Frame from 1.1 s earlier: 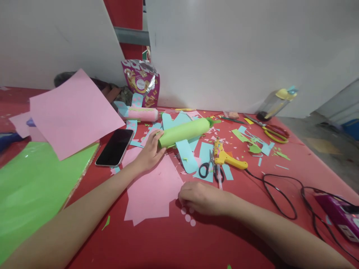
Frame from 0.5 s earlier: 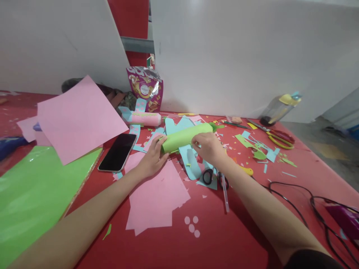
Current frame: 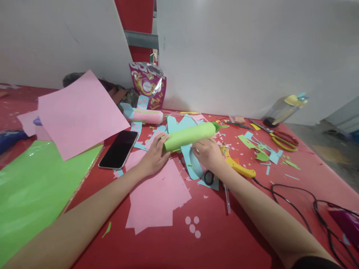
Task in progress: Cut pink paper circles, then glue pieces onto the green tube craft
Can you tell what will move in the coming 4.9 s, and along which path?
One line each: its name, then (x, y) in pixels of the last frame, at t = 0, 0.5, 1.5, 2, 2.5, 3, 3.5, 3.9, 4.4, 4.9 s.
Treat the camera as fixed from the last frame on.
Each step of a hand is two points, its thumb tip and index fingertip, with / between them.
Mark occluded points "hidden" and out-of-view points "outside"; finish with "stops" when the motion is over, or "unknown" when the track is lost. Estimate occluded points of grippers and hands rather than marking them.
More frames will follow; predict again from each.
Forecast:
small pink paper circle: (188, 220) (188, 220) (188, 220) (188, 220) (188, 220) (188, 208) (188, 197) (187, 197) (189, 195) (191, 192)
right hand: (196, 146)/(194, 152) (196, 145)/(193, 149) (196, 144)/(192, 144) (197, 145)/(191, 143) (198, 221)/(186, 214) (198, 213)/(195, 216) (195, 202)/(192, 206) (195, 204)/(191, 207) (196, 204)/(196, 212) (198, 191)/(197, 198)

